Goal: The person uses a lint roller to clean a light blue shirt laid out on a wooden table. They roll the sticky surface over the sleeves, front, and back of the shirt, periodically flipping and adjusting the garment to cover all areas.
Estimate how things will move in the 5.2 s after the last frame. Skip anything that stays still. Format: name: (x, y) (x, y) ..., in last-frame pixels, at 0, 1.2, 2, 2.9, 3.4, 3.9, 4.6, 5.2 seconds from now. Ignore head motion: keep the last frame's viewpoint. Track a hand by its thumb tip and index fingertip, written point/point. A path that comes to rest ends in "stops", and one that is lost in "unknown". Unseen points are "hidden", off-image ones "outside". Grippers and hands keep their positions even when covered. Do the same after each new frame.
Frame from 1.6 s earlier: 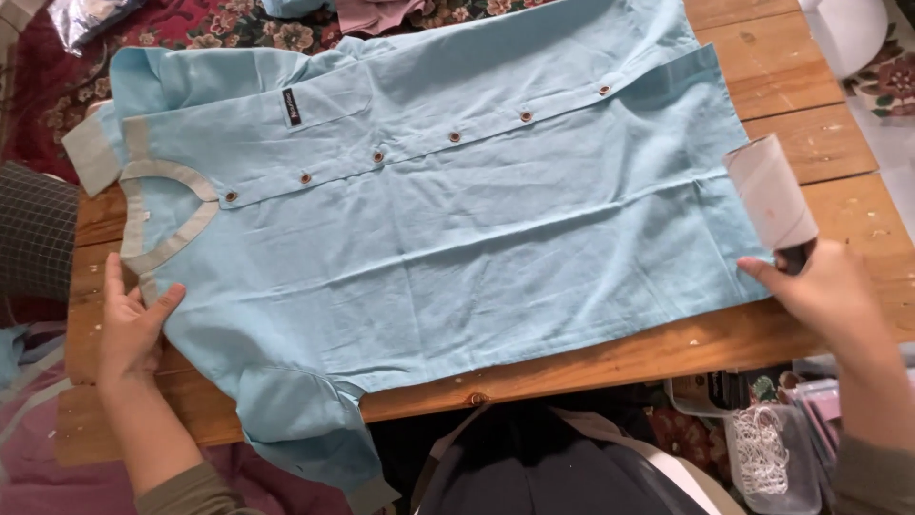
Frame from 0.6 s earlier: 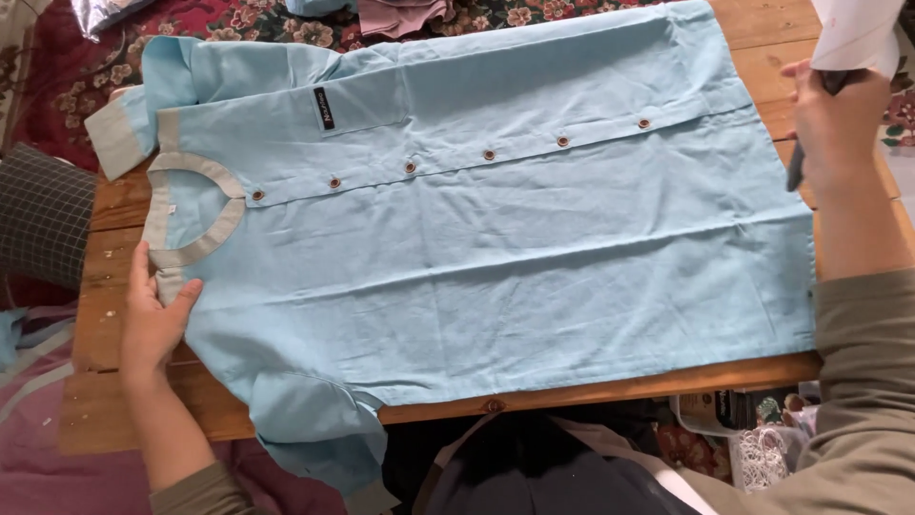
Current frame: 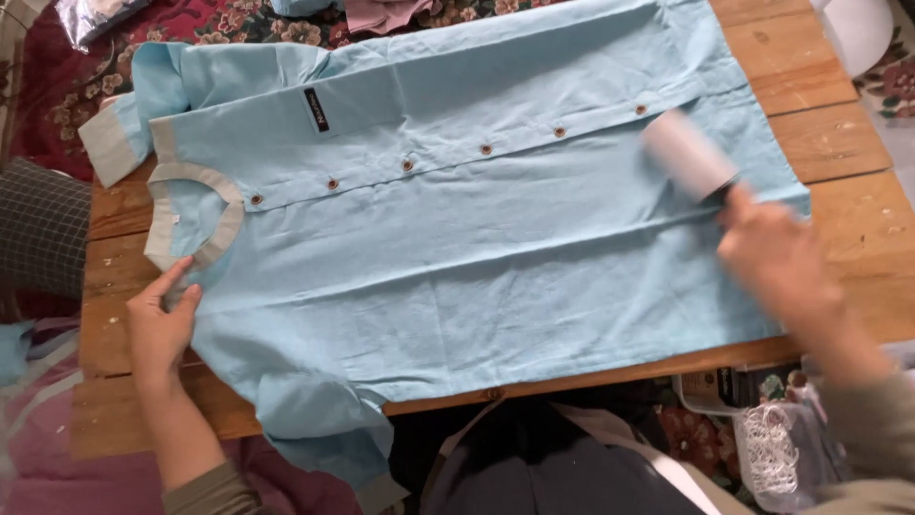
lint roller with dark handle: (701, 169) (625, 321) (661, 201) (725, 143) (587, 251) (523, 115) (394, 161) (279, 233)
left hand: (196, 288)/(189, 258) (215, 309)/(202, 276) (219, 288)/(200, 255) (218, 296)/(198, 261) (214, 298)/(195, 263) (210, 294)/(195, 259) (186, 284)/(193, 256) (185, 277)/(198, 253)
right hand: (735, 220)/(737, 206) (690, 407)/(684, 360) (715, 271)/(702, 236) (802, 154)/(782, 132) (665, 224)/(638, 219) (601, 127)/(576, 115) (459, 153)/(440, 151) (357, 197)/(321, 202)

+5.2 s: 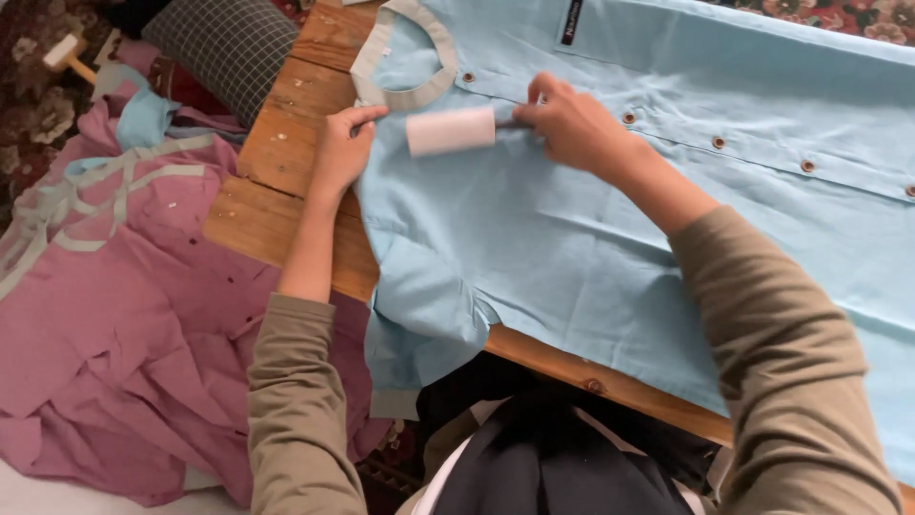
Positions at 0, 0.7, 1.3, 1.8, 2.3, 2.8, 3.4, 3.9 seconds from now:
lint roller with dark handle: (466, 129) (418, 116) (394, 179) (485, 119) (450, 285) (560, 134) (588, 295) (622, 168)
left hand: (368, 125)/(387, 110) (336, 133)/(314, 102) (313, 142)/(283, 99) (381, 141)/(363, 93) (398, 140)/(394, 101) stops
right hand: (556, 132)/(521, 119) (501, 133)/(485, 118) (478, 208)/(456, 192) (553, 167)/(543, 151) (540, 327)/(510, 291) (629, 176)/(611, 151) (691, 337)/(647, 296) (698, 209)/(678, 182)

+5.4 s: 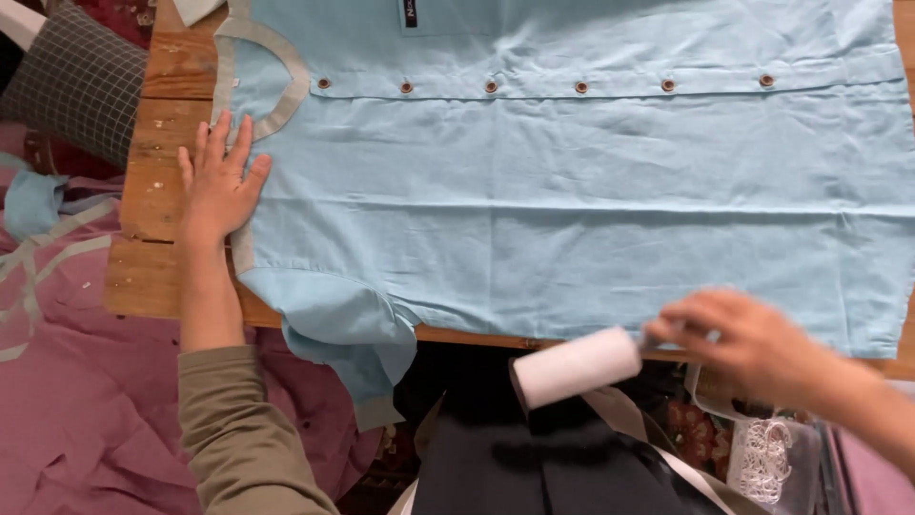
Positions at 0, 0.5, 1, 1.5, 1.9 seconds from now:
lint roller with dark handle: (596, 360) (660, 148) (689, 358) (845, 276) (691, 199)
left hand: (265, 155)/(248, 118) (262, 156)/(246, 119) (266, 165)/(244, 131) (506, 272)/(524, 204) (500, 270)/(519, 206)
right hand: (695, 344)/(657, 318) (757, 172)/(706, 153) (821, 404)/(752, 356) (824, 370)/(852, 331) (718, 304)/(717, 263)

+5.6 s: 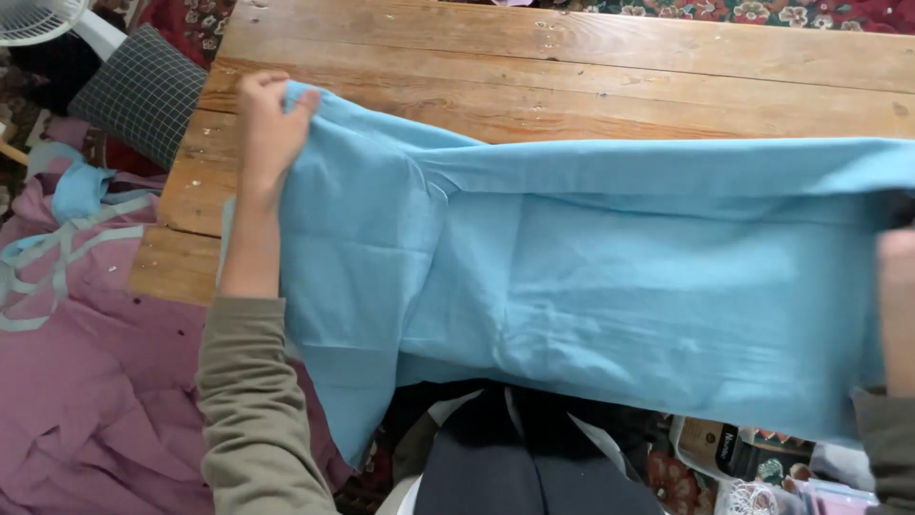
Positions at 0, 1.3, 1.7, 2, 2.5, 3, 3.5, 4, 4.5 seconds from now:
light blue shirt: (572, 272) (578, 248) (572, 257) (566, 248) (566, 248) (566, 248) (566, 248) (559, 242) (546, 235)
lint roller with dark handle: (901, 212) (880, 133) (851, 93) (854, 86) (585, 211) (633, 50) (505, 125) (427, 131) (375, 110)
left hand: (315, 89)/(300, 93) (264, 18)/outside (354, 169)/(338, 121) (374, 114)/(351, 88) (399, 180)/(401, 120) (393, 115)/(356, 72) (359, 96)/(325, 80) (335, 100)/(343, 99) (292, 64)/(337, 81)
right hand: (880, 212)/(898, 224) (796, 175)/(826, 170) (806, 167)/(825, 186) (812, 147)/(837, 167) (649, 226)/(637, 208) (680, 95)/(694, 77) (573, 141)/(540, 116) (503, 133)/(468, 124) (444, 101)/(411, 94)

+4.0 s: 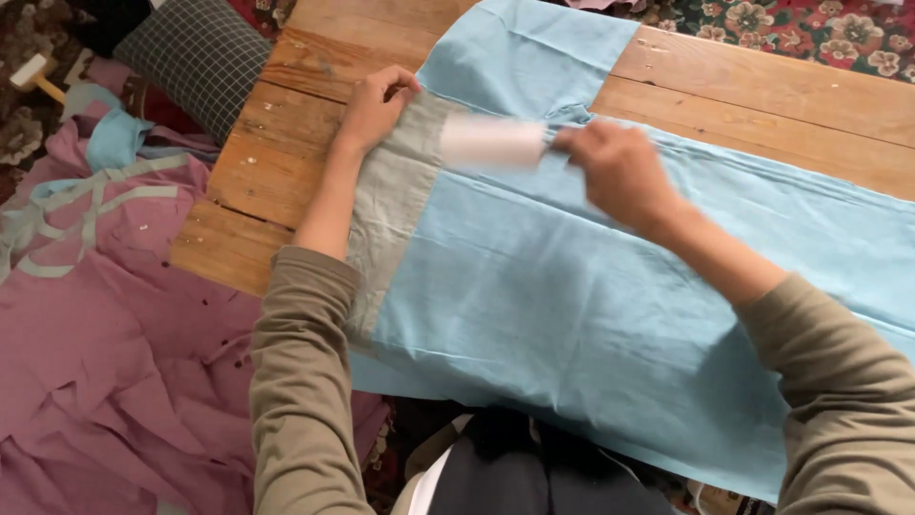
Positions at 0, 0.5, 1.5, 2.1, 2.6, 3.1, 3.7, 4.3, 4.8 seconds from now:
light blue shirt: (615, 272) (597, 261) (612, 273) stops
lint roller with dark handle: (509, 142) (449, 108) (381, 155) (492, 109) (566, 156) (677, 236) (702, 163) (766, 365) (811, 177)
left hand: (410, 91)/(419, 92) (381, 51)/(418, 73) (263, 40)/(319, 14) (432, 94)/(448, 102) (447, 115)/(452, 81) stops
right hand: (591, 156)/(555, 142) (525, 110)/(490, 96) (458, 138)/(422, 137) (550, 169)/(546, 151) (640, 186)/(612, 161) (756, 260)/(726, 238) (772, 190)/(742, 171) (856, 378)/(823, 351) (880, 211)/(852, 183)

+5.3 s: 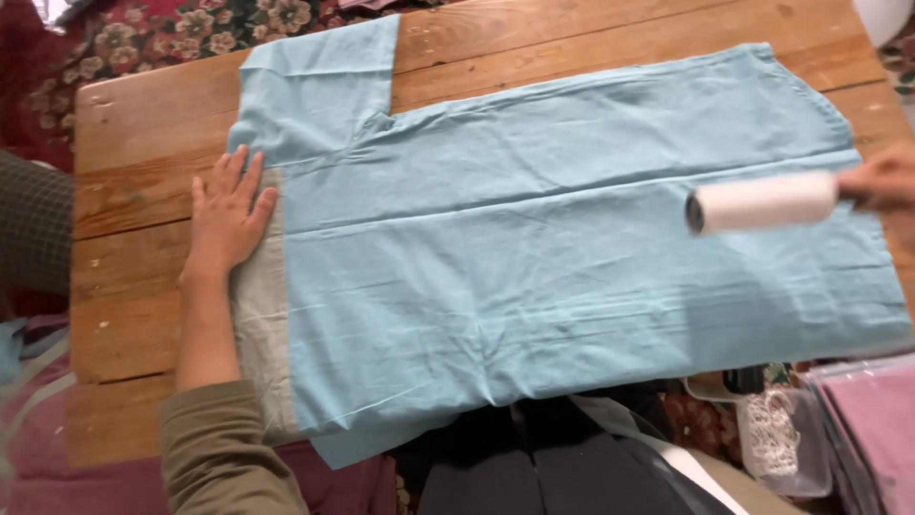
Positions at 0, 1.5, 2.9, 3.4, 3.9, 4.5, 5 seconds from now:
light blue shirt: (536, 236) (536, 236) (527, 229) (516, 199) (525, 193) (508, 192) (500, 200)
lint roller with dark handle: (783, 199) (837, 62) (793, 109) outside (481, 247) (873, 108) (796, 199)
left hand: (273, 191)/(260, 155) (260, 195)/(245, 162) (194, 290)/(175, 284) (202, 181)/(181, 176) (192, 211)/(155, 189) (196, 210)/(172, 191) (195, 214)/(176, 195)
right hand: (837, 223)/(831, 209) (891, 105)/(888, 80) (809, 162)/(819, 160) (774, 23)/(816, 7) (567, 293)/(528, 259) (842, 206)/(871, 162) (807, 274)/(814, 242)

